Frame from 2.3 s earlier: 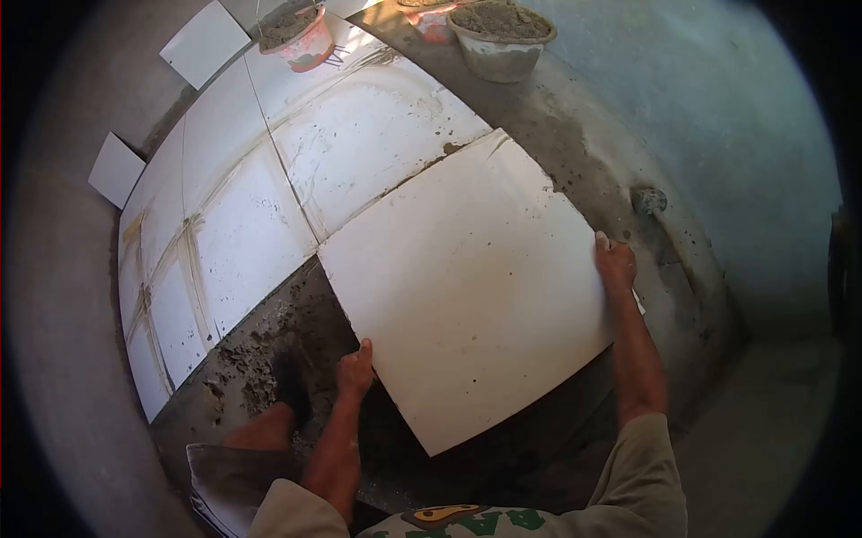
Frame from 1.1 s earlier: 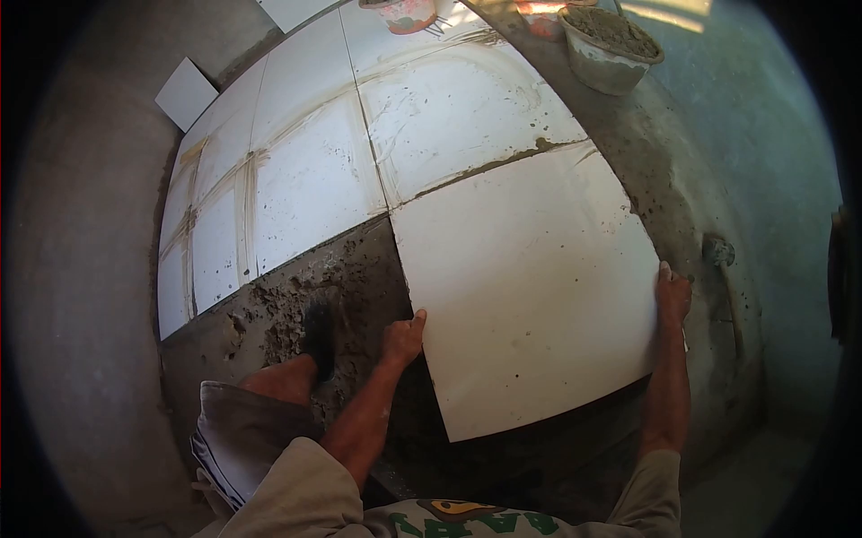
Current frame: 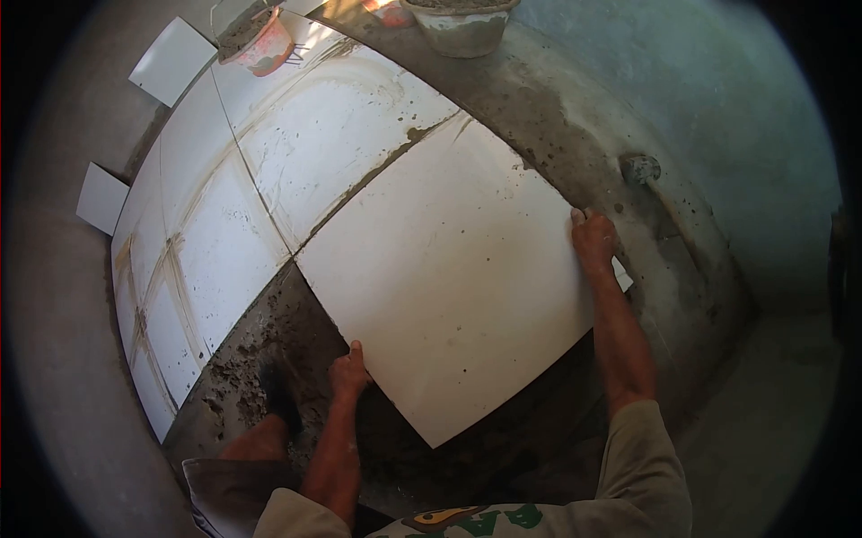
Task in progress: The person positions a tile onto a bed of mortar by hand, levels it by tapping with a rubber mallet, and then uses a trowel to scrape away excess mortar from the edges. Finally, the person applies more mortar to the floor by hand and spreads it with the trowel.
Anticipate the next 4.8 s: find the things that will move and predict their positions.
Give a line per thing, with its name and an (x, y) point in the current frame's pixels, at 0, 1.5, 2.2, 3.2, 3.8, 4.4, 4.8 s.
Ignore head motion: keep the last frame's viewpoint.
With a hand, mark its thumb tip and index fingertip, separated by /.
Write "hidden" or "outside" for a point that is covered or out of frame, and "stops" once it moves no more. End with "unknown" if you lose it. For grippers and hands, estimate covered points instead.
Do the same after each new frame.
dark rectangular trowel: hidden hidden (624, 408) (675, 396) (711, 285) stops
right hand: (574, 210)/(583, 218) (507, 252)/(520, 225) (660, 346)/(673, 334) (653, 447)/(665, 449) (637, 202)/(646, 186) (573, 151)/(582, 133) (573, 153)/(579, 131)

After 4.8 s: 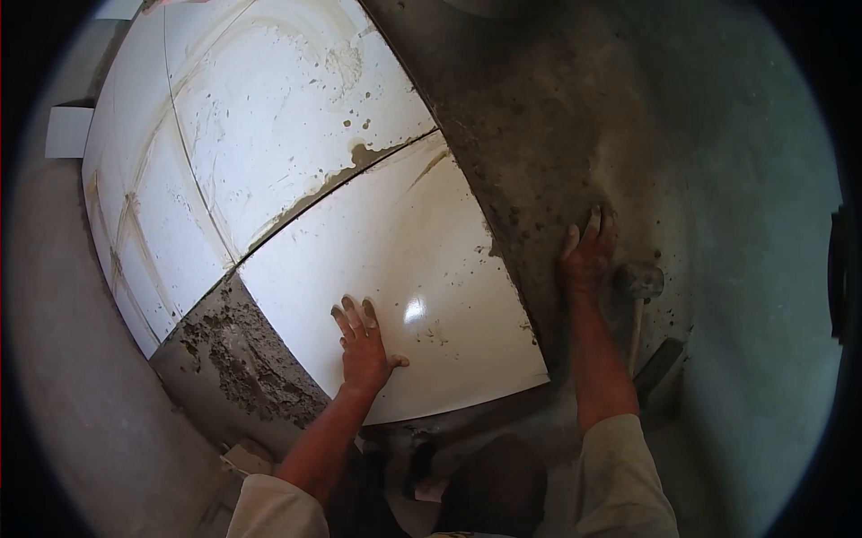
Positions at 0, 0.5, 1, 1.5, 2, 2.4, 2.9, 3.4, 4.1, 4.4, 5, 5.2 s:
rubber mallet with wooden handle: (638, 300) (638, 300) (638, 300) (639, 293) (595, 249) (332, 324) (323, 318) (401, 321) (465, 398) (443, 362) (407, 341) (401, 347)
left hand: (405, 364)/(363, 301) (402, 358)/(356, 298) (403, 364)/(361, 301) (405, 376)/(353, 311) (403, 360)/(328, 318) (402, 360)/(332, 315) unknown
right hand: (573, 228)/(597, 208) (570, 224)/(592, 202) (575, 227)/(597, 208) (615, 337)/(642, 321) (604, 323)/(621, 303) (361, 356)/(376, 336) (347, 344)/(359, 324) (427, 347)/(444, 325) (480, 396)/(490, 371) (469, 378)/(482, 356) (442, 382)/(469, 362) (429, 392)/(457, 380)

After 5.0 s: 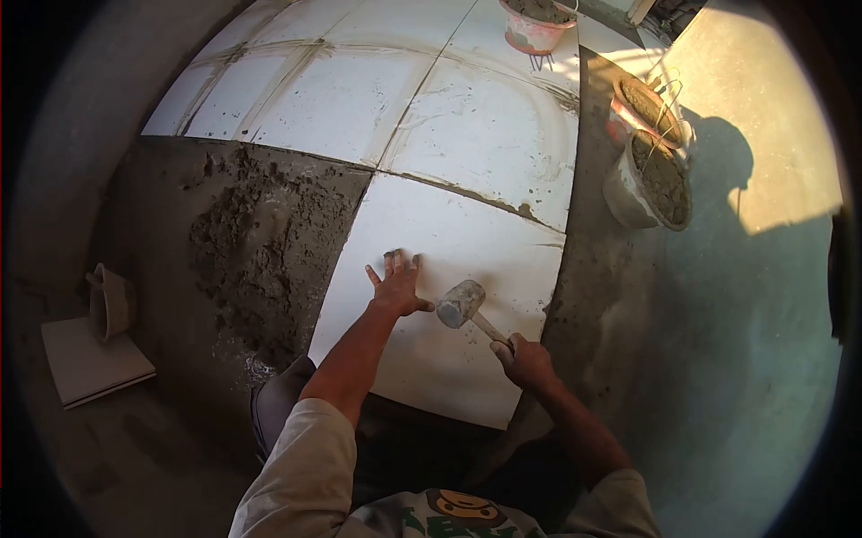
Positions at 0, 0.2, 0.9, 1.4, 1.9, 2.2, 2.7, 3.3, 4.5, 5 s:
rubber mallet with wooden handle: (473, 315) (465, 315) (481, 331) (534, 349) (554, 357) (537, 342) (533, 342) (589, 366) (570, 347) (581, 360)
left hand: (431, 311)/(415, 255) (400, 303)/(396, 249) unknown
right hand: (493, 348)/(511, 351) (475, 352)/(489, 362) (472, 350)/(455, 371) (521, 373)/(497, 387) (550, 376)/(523, 380) (530, 368)/(503, 381) (531, 368)/(505, 382) (589, 381)/(567, 385) (571, 371)/(545, 383) (563, 364)/(533, 365)

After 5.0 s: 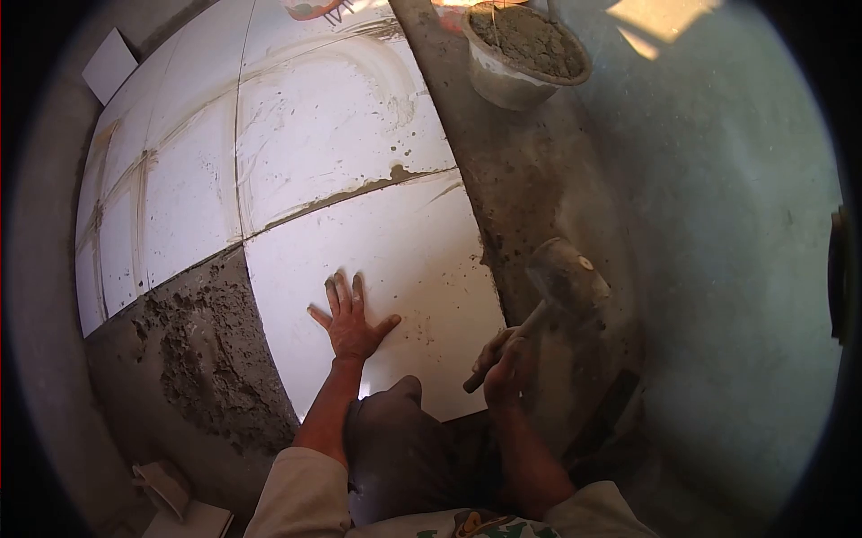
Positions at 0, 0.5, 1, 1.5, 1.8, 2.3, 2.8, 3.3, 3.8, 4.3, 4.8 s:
rubber mallet with wooden handle: (551, 299) (501, 283) (460, 300) (453, 318) (428, 340) (423, 327) (535, 288) (416, 288) stops
right hand: (522, 335)/(490, 349) (500, 327)/(483, 352) (459, 345)/(452, 360) (439, 348)/(444, 359) (440, 374)/(453, 379) (441, 378)/(455, 380) (503, 350)/(484, 365) (426, 337)/(418, 353) (521, 410)/(531, 405) (535, 411)/(545, 410) (400, 368)/(423, 365)

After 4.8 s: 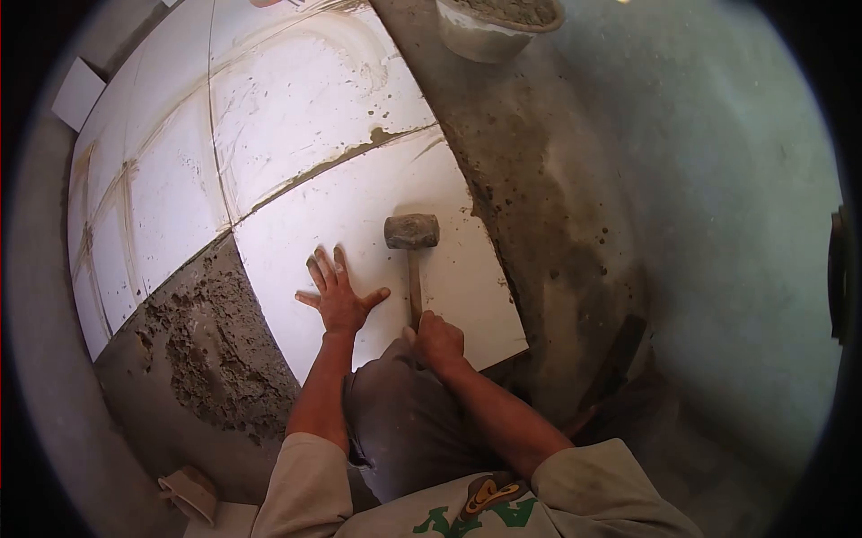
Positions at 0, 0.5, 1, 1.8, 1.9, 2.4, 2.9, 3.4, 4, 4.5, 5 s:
rubber mallet with wooden handle: (412, 250) (436, 241) (409, 242) (386, 222) (402, 226) (397, 234) (318, 246) (325, 233) (324, 223) (353, 230) (343, 248)
left hand: (389, 294)/(336, 247) (385, 289)/(332, 251) (367, 271)/(318, 254) (363, 269)/(315, 253) (359, 268)/(310, 256) (334, 291)/(291, 288) (317, 295)/(288, 291) unknown
right hand: (402, 331)/(426, 326) (447, 327)/(455, 329) (413, 284)/(424, 297) (395, 272)/(412, 290) (405, 278)/(415, 300) (408, 281)/(424, 291) (328, 290)/(348, 293) (344, 279)/(363, 282) (322, 293)/(343, 298) (341, 293)/(354, 299) (361, 287)/(382, 293)

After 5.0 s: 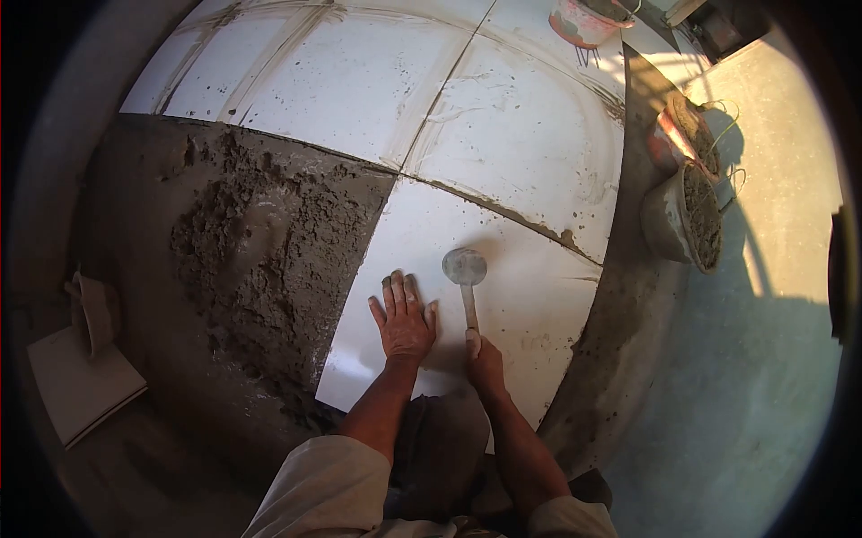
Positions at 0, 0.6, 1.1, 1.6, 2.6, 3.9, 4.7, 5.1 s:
rubber mallet with wooden handle: (466, 284) (469, 273) (547, 364) (541, 361) (539, 359) (611, 384) (549, 348) (539, 346)
right hand: (470, 334)/(475, 348) (478, 323)/(483, 338) (528, 391)/(507, 396) (529, 398)/(507, 414) (525, 387)/(503, 396) (573, 403)/(547, 409) (531, 389)/(515, 397) (531, 382)/(512, 395)

